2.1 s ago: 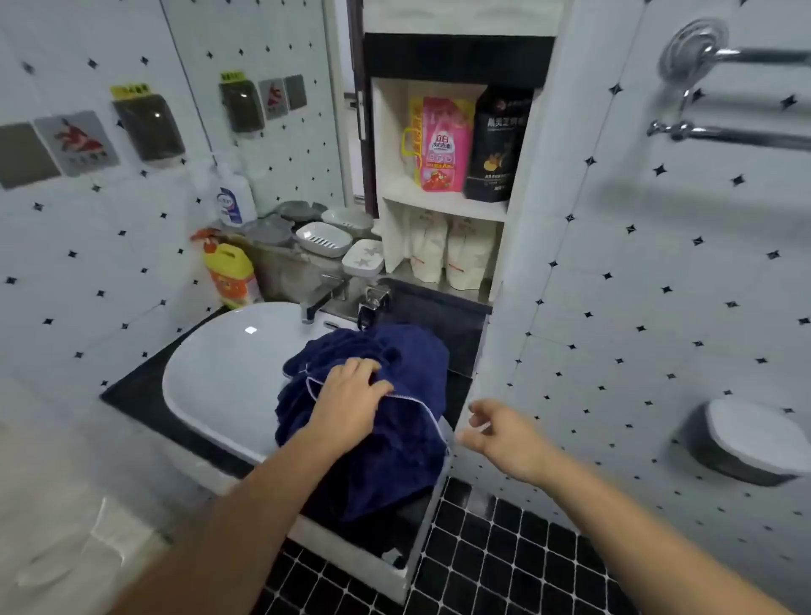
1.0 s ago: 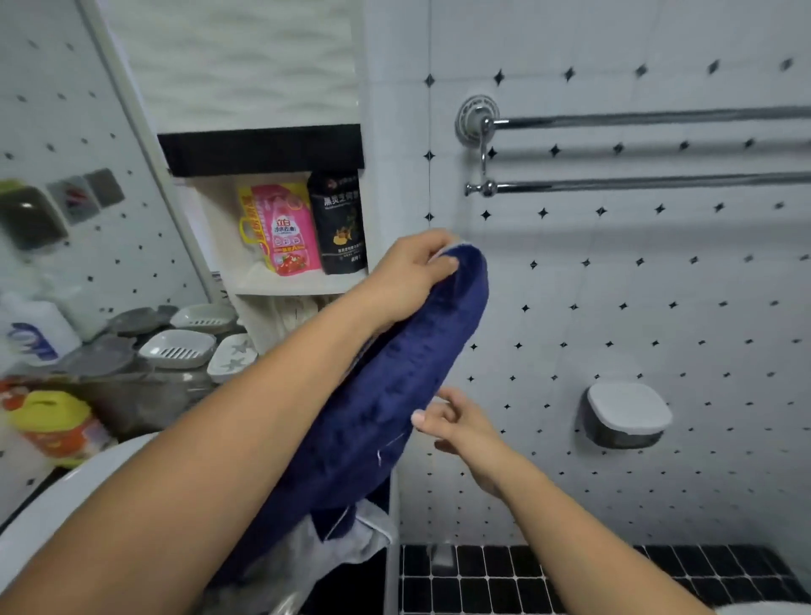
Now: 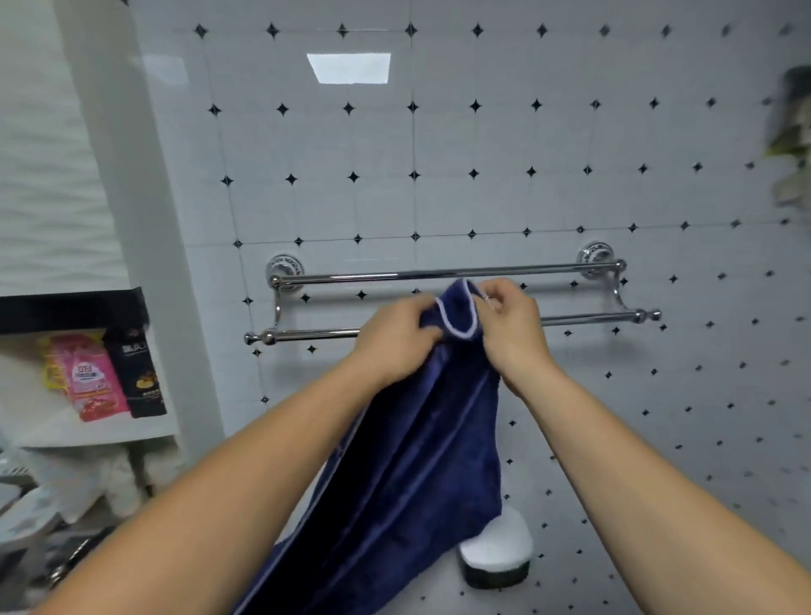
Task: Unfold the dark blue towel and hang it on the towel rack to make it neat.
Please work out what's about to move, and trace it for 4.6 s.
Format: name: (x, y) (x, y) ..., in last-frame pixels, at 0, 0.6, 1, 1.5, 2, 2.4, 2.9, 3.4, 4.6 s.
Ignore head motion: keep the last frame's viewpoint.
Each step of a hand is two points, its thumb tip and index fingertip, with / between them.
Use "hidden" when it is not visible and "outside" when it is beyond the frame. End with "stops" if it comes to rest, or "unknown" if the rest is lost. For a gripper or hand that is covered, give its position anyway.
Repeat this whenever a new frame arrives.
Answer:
dark blue towel: (405, 469) (508, 488) (504, 522) (425, 539) (390, 540) (395, 543) (386, 539) (381, 546) (387, 482)
left hand: (448, 328)/(446, 313) (396, 266)/(397, 262) (324, 373)/(329, 360) (398, 416)/(409, 410) (369, 399)/(380, 421) (394, 450)/(385, 435) (350, 401)/(366, 394) (307, 388)/(321, 378) (270, 374)/(276, 380)
right hand: (464, 293)/(467, 299) (594, 427)/(607, 435) (625, 439)/(651, 447) (440, 423)/(423, 391) (387, 402)/(418, 422) (381, 387)/(415, 416) (423, 545)/(428, 533) (495, 511)/(522, 494) (501, 381)/(511, 364)

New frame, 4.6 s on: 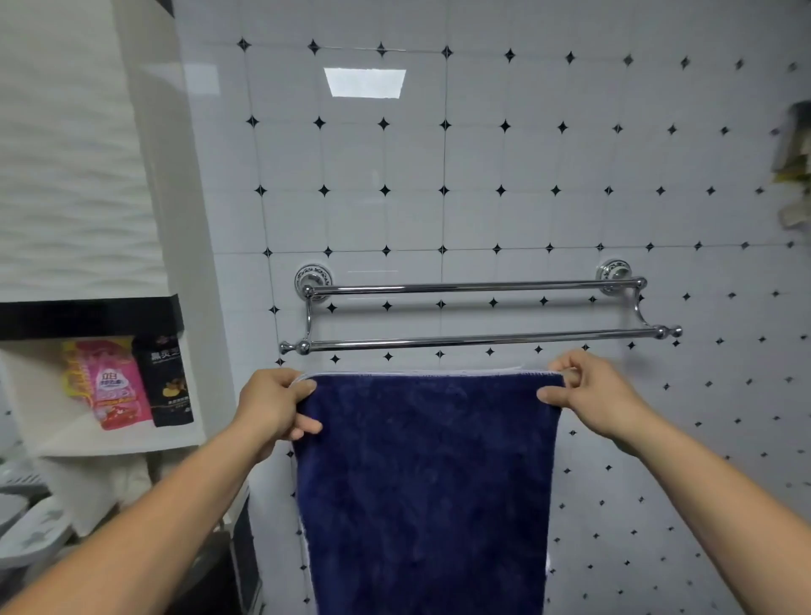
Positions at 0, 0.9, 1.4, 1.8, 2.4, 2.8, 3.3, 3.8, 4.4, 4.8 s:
dark blue towel: (428, 495) (452, 394) (460, 328) (460, 326) (458, 332) (460, 357) (451, 387) (441, 407) (435, 395) (444, 396)
left hand: (306, 385)/(312, 390) (366, 334)/(365, 326) (366, 294)/(365, 271) (371, 287)/(364, 278) (372, 288)/(359, 293) (372, 292)/(366, 313) (372, 385)/(369, 401) (370, 488)/(362, 507) (372, 496)/(363, 475) (318, 438)/(330, 425)
right hand: (539, 394)/(549, 378) (542, 328)/(552, 328) (551, 286)/(545, 263) (545, 274)/(559, 262) (554, 274)/(538, 301) (551, 287)/(540, 308) (545, 377)/(543, 400) (539, 483)/(545, 508) (529, 467)/(533, 465) (539, 394)/(551, 412)

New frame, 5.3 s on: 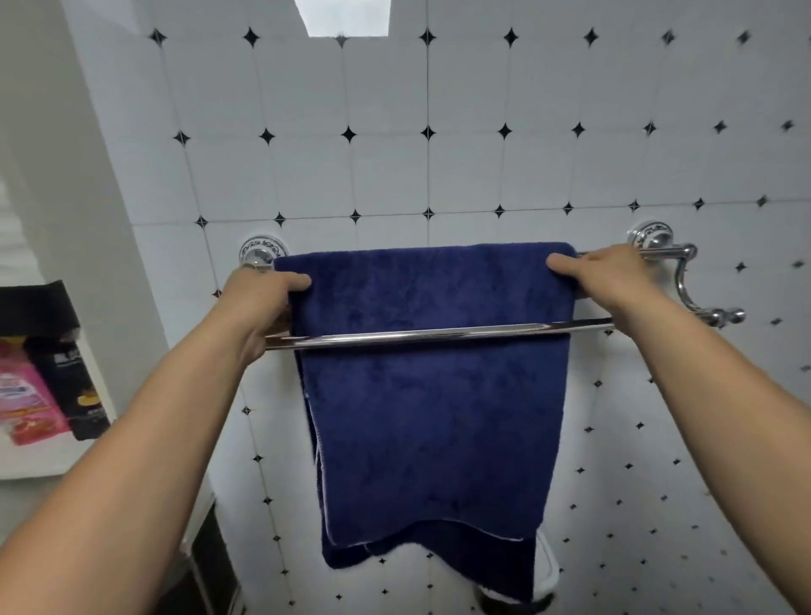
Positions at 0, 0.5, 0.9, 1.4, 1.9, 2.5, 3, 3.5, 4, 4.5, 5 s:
dark blue towel: (433, 399) (446, 401) (433, 396) (442, 391) (456, 385) (451, 395) stops
left hand: (312, 284)/(306, 283) (327, 266)/(324, 269) (326, 301)/(323, 292) (344, 299)/(339, 291) (333, 292)/(332, 282) (335, 260)/(336, 264) (307, 249)/(311, 255) (304, 253)/(300, 257) (327, 282)/(299, 284) (327, 272)/(312, 278) (319, 255)/(298, 266)
right hand: (546, 258)/(555, 281) (561, 261)/(579, 262) (581, 287)/(580, 280) (569, 264)/(588, 273) (577, 280)/(608, 288) (571, 259)/(600, 261) (575, 226)/(574, 236) (565, 297)/(566, 291) (579, 267)/(598, 257) (575, 263)/(595, 242) (573, 273)/(587, 258)

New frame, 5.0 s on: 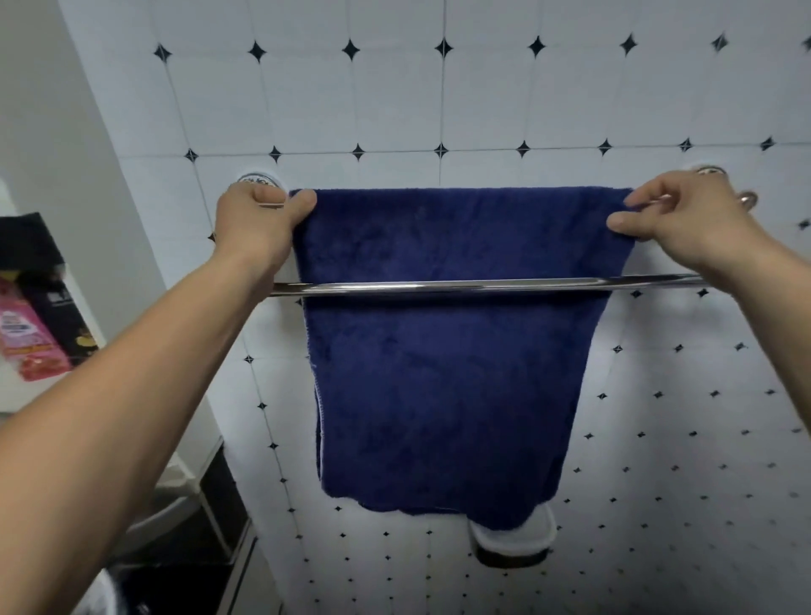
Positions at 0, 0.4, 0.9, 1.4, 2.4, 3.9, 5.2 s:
dark blue towel: (450, 349) (452, 341) (458, 351) (456, 351) (450, 352) (446, 336) (480, 318)
left hand: (313, 194)/(289, 205) (334, 264)/(307, 243) (315, 218)/(302, 225) (323, 213)/(300, 207) (359, 372)/(355, 364) (363, 458)/(342, 441) (207, 564)/(207, 538)
right hand: (603, 223)/(621, 206) (627, 213)/(656, 196) (617, 236)/(646, 218) (623, 200)/(651, 186) (544, 417)/(543, 391) (534, 486)/(548, 454) (374, 578)/(398, 556)

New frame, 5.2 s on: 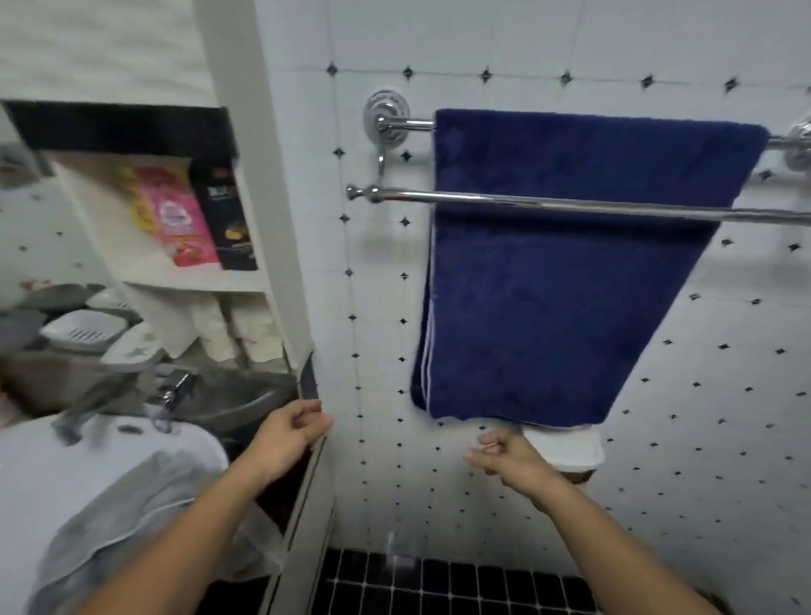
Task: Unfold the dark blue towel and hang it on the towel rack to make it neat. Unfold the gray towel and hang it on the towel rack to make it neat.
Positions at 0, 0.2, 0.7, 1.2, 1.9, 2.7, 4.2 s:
gray towel: (127, 526) (127, 526) (107, 532) (67, 551) (229, 426) (675, 482) (573, 418)
left hand: (328, 424)/(323, 408) (185, 493)/(185, 476) (54, 577)/(58, 582) (146, 496)/(139, 450) (188, 179)/(215, 180) (652, 265)/(641, 259) (558, 108)/(555, 125)
right hand: (462, 454)/(477, 444) (333, 513)/(352, 494) (201, 506)/(239, 467) (138, 457)/(132, 461) (427, 369)/(439, 386) (687, 213)/(669, 237) (615, 450)/(619, 449)

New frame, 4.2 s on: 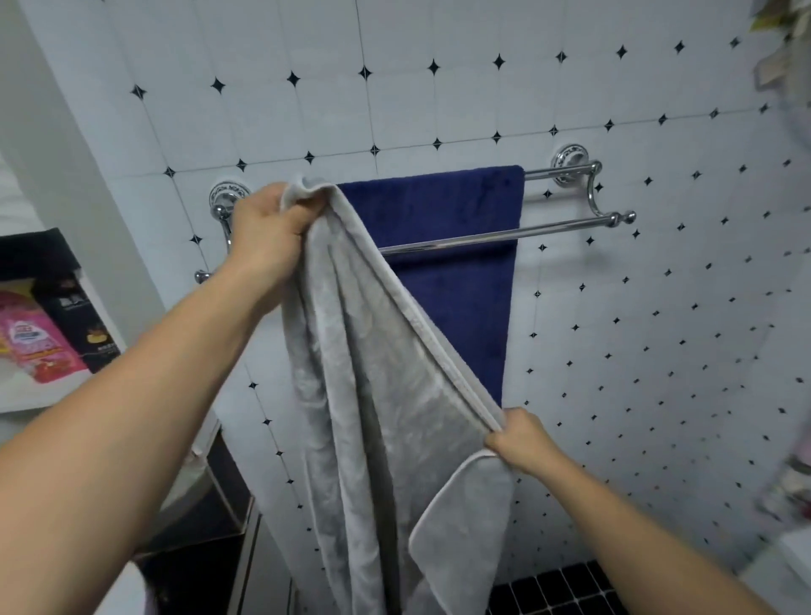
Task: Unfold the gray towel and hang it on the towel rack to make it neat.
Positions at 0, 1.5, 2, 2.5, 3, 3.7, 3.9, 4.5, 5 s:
gray towel: (399, 431) (453, 448) (429, 448) (411, 457) (444, 473) (418, 468) (411, 471) (392, 500) (405, 494)
left hand: (325, 193)/(322, 207) (407, 330)/(405, 343) (417, 321)/(416, 335) (420, 367)/(423, 343) (403, 340)/(424, 339) (297, 332)/(314, 337) (292, 334)/(306, 336) (286, 347)/(303, 351) (305, 364)/(316, 363)
right hand: (489, 443)/(487, 441) (420, 331)/(433, 329) (412, 343)/(431, 341) (412, 328)/(431, 334) (423, 366)/(438, 360) (553, 406)/(549, 398) (532, 396)/(553, 383) (523, 510)/(529, 476) (553, 406)/(576, 396)

